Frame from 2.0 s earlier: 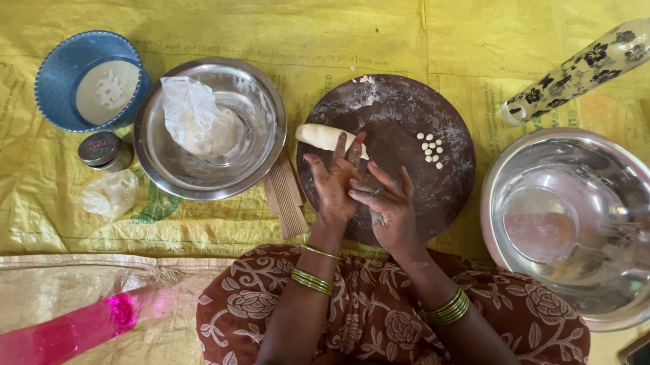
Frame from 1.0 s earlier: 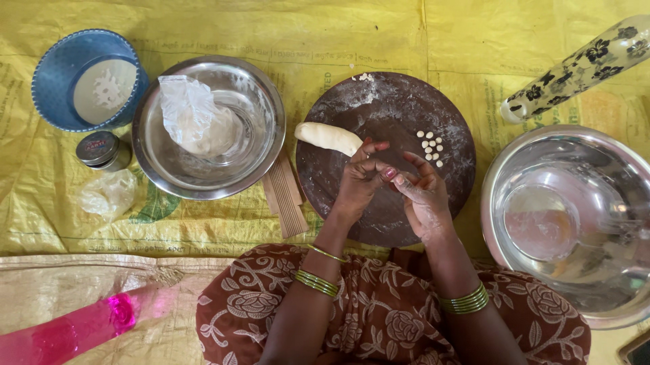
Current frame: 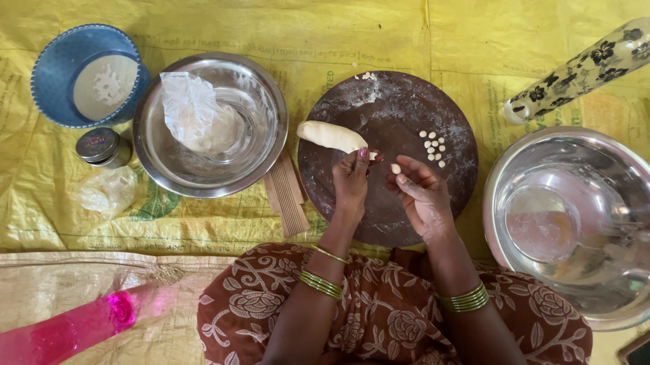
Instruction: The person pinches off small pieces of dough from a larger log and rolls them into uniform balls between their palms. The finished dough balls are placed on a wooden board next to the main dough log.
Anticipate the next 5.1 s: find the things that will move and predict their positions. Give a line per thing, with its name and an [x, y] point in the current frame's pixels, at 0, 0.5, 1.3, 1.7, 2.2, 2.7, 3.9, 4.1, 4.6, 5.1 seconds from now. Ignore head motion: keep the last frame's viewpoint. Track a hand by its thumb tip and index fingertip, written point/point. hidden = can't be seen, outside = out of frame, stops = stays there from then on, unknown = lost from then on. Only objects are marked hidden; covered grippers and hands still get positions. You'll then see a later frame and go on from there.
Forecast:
small dough ball: [396, 168] [416, 162] [442, 155] stops
left hand: [365, 150]/[376, 152] [369, 151]/[379, 153] [375, 169]/[367, 164] [351, 169]/[352, 163] [352, 159]/[357, 158] [345, 156]/[353, 151] [342, 150]/[362, 155] [357, 149]/[363, 157] stops
right hand: [402, 176]/[399, 160] [460, 153]/[463, 150] [380, 181]/[373, 161] [383, 161]/[382, 153] [364, 157]/[363, 152] [379, 190]/[366, 178] [397, 165]/[392, 163] [394, 170]/[392, 167] [392, 168]/[383, 172] [391, 167]/[389, 166]

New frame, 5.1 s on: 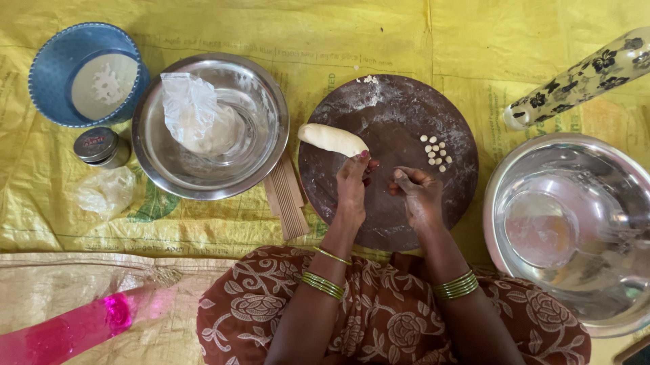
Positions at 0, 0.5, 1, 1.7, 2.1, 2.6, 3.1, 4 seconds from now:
small dough ball: [449, 159] [449, 159] [449, 159] [449, 159] [449, 159] [449, 159] [436, 163] [416, 168]
small dough ball: [398, 174] [401, 172] [405, 170] [407, 168] [401, 167] [401, 172] [419, 126] [419, 126]
left hand: [365, 152]/[369, 159] [360, 151]/[370, 155] [359, 150]/[370, 155] [342, 151]/[369, 156] [340, 151]/[369, 157] [338, 151]/[367, 155] [338, 153]/[366, 158] [327, 155]/[357, 155]
right hand: [398, 171]/[396, 169] [402, 168]/[402, 171] [405, 170]/[408, 161] [407, 163]/[406, 166] [407, 167]/[404, 161] [400, 172]/[400, 167] [436, 150]/[431, 142] [418, 170]/[413, 167]

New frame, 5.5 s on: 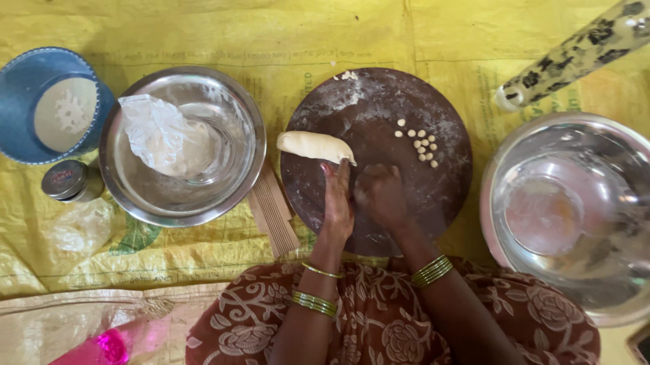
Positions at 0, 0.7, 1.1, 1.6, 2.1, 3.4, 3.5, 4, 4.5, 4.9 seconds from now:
small dough ball: hidden [410, 192] [405, 190] [385, 186] hidden [409, 196] [403, 195] [400, 194] [396, 194] [408, 187]
left hand: [321, 169]/[344, 162] [326, 185]/[348, 177] [325, 178]/[349, 173] [317, 174]/[343, 166] [321, 171]/[346, 164] [410, 210]/[407, 189] [404, 202]/[405, 185] [399, 191]/[393, 194] [388, 193]/[386, 187] [384, 187]/[386, 180]
right hand: [359, 191]/[362, 186] [414, 198]/[410, 185] [409, 178]/[403, 197] [385, 186]/[387, 176] [353, 167]/[359, 165] [414, 189]/[410, 188] [410, 191]/[404, 197] [401, 197]/[393, 202] [405, 196]/[396, 189] [401, 191]/[404, 187]

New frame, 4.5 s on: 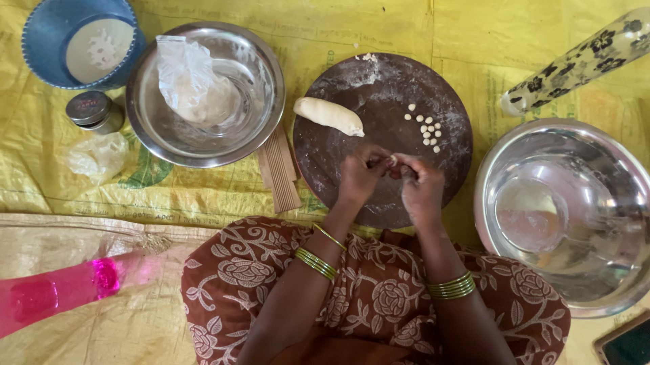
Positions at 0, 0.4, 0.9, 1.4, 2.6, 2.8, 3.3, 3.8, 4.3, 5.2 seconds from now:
small dough ball: [394, 162] [405, 158] [403, 157] [403, 158] hidden hidden [404, 155] [408, 159] [404, 157] [417, 155]
left hand: [387, 161]/[386, 156] [383, 157]/[386, 151] [382, 154]/[384, 145] [398, 157]/[404, 149] [398, 155]/[396, 155] [399, 154]/[395, 157] [373, 138]/[379, 138] [374, 140]/[375, 140] [369, 141]/[374, 135] [368, 137]/[376, 138]
right hand: [402, 165]/[395, 157] [399, 160]/[402, 156] [403, 156]/[398, 145] [415, 149]/[399, 161] [403, 161]/[397, 159] [405, 161]/[400, 160] [407, 153]/[398, 147] [410, 156]/[412, 147] [407, 158]/[403, 148] [419, 152]/[416, 147]

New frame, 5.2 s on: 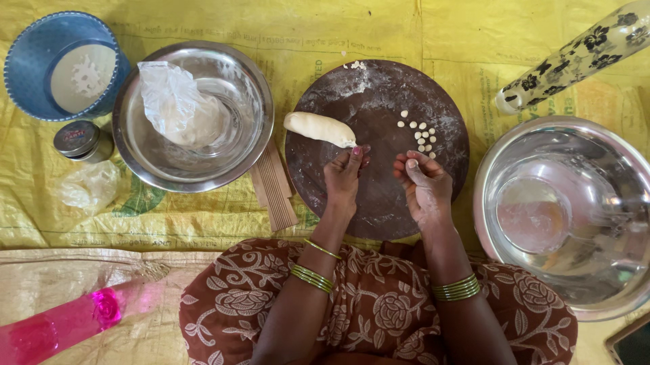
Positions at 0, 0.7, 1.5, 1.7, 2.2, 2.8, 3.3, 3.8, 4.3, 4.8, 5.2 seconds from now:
small dough ball: [411, 162] [402, 169] [403, 141] [390, 134] stops
small dough ball: hidden hidden hidden hidden hidden hidden hidden [399, 180] [391, 173] [384, 167] [392, 167]
left hand: [358, 149]/[367, 149] [365, 151]/[370, 154] [365, 154]/[370, 150] [362, 164]/[366, 157] [361, 169]/[358, 160] [350, 173]/[345, 147] [353, 176]/[348, 145] [360, 174]/[360, 158] [392, 182]/[396, 168] [382, 173]/[385, 159] [385, 177]/[398, 157]
right hand: [412, 161]/[409, 155] [402, 165]/[400, 159] [418, 170]/[416, 146] [392, 173]/[390, 159] [373, 179]/[374, 172] [353, 149]/[357, 139] [353, 167]/[354, 155] [401, 184]/[412, 161] [399, 169]/[390, 183] [393, 167]/[383, 173] [404, 165]/[399, 161]

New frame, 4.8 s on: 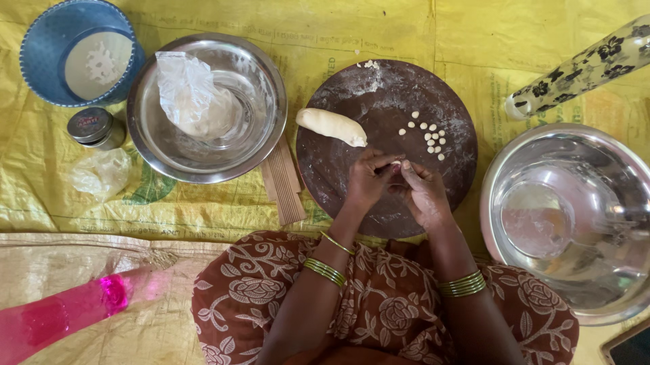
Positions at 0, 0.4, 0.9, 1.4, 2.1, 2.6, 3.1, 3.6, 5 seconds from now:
small dough ball: [398, 163] [405, 164] [414, 164] [418, 161] [412, 162] [409, 163] [405, 162] [402, 163] hidden
left hand: [396, 169]/[399, 155] [399, 173]/[413, 154] [383, 163]/[387, 149] [384, 164]/[387, 151] [386, 166]/[389, 154] [385, 166]/[389, 152] [399, 165]/[403, 158] [399, 164]/[406, 156] [377, 152]/[382, 146]
right hand: [407, 163]/[396, 169] [418, 162]/[413, 158] [415, 161]/[410, 158] [416, 157]/[411, 161] [425, 150]/[415, 169] [408, 163]/[406, 158] [422, 155]/[408, 170] [409, 164]/[402, 165] [408, 162]/[402, 160]

